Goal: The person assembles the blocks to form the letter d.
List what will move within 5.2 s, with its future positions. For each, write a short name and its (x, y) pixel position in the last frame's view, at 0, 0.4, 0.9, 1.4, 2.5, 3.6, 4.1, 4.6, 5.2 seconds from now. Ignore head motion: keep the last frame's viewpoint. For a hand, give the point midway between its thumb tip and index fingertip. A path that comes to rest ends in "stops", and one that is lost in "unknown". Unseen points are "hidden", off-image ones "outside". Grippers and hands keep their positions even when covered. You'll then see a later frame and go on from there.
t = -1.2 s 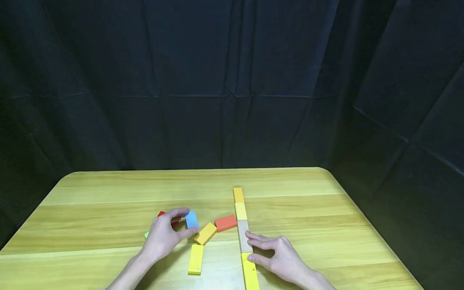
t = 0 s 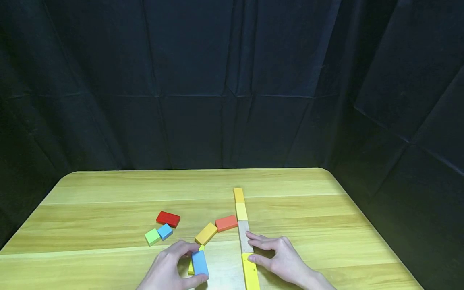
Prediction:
light blue rectangular block: (199, 264) (200, 278) (195, 285) stops
left hand: (216, 256) (215, 271) (211, 281) (206, 283) (206, 281) (206, 281) (203, 276) (191, 236) (182, 211)

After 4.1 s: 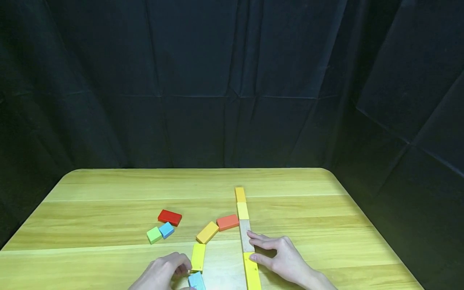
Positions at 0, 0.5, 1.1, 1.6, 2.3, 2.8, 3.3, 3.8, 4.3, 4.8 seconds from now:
dark red rectangular block: (170, 217) (170, 217) (170, 217) (171, 217) (171, 217) (177, 219) (188, 227) (202, 247) (213, 272) (219, 285)
left hand: (204, 274) (192, 234) (184, 210) (183, 212) (184, 212) (190, 213) (202, 223) (215, 242) (228, 265) (235, 277)

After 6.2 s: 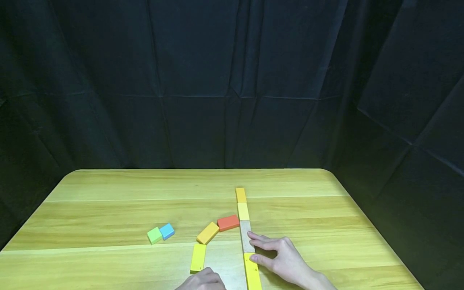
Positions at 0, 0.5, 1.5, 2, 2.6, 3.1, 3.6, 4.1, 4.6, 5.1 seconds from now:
left hand: outside outside (228, 287) (229, 288) (221, 282) (190, 239) (171, 230) (169, 230) (168, 230) (168, 224)

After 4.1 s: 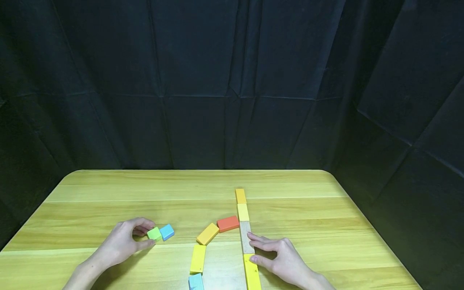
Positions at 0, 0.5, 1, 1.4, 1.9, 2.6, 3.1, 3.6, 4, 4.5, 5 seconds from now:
small green square block: (154, 234) (154, 234) (154, 227) (177, 238) (201, 260) hidden hidden hidden hidden hidden hidden
left hand: (168, 231) (168, 230) (168, 225) (189, 236) (212, 256) (247, 286) outside outside outside outside (246, 283)

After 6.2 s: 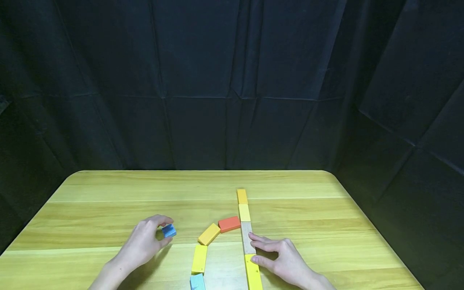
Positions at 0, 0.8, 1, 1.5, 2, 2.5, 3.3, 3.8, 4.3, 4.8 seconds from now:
small blue square block: (169, 231) (169, 231) (169, 231) (169, 231) (169, 231) (170, 231) (199, 243) (229, 271) (253, 289) hidden
left hand: (184, 228) (181, 227) (181, 227) (180, 227) (181, 228) (182, 228) (210, 240) (237, 266) (264, 286) outside

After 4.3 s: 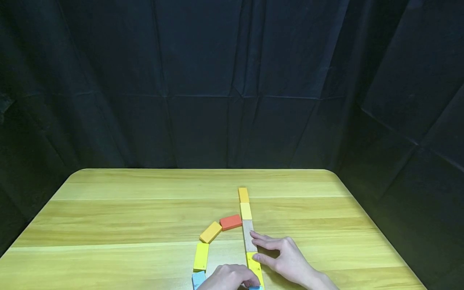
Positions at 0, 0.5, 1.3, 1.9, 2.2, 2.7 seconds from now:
left hand: (265, 284) outside outside stops

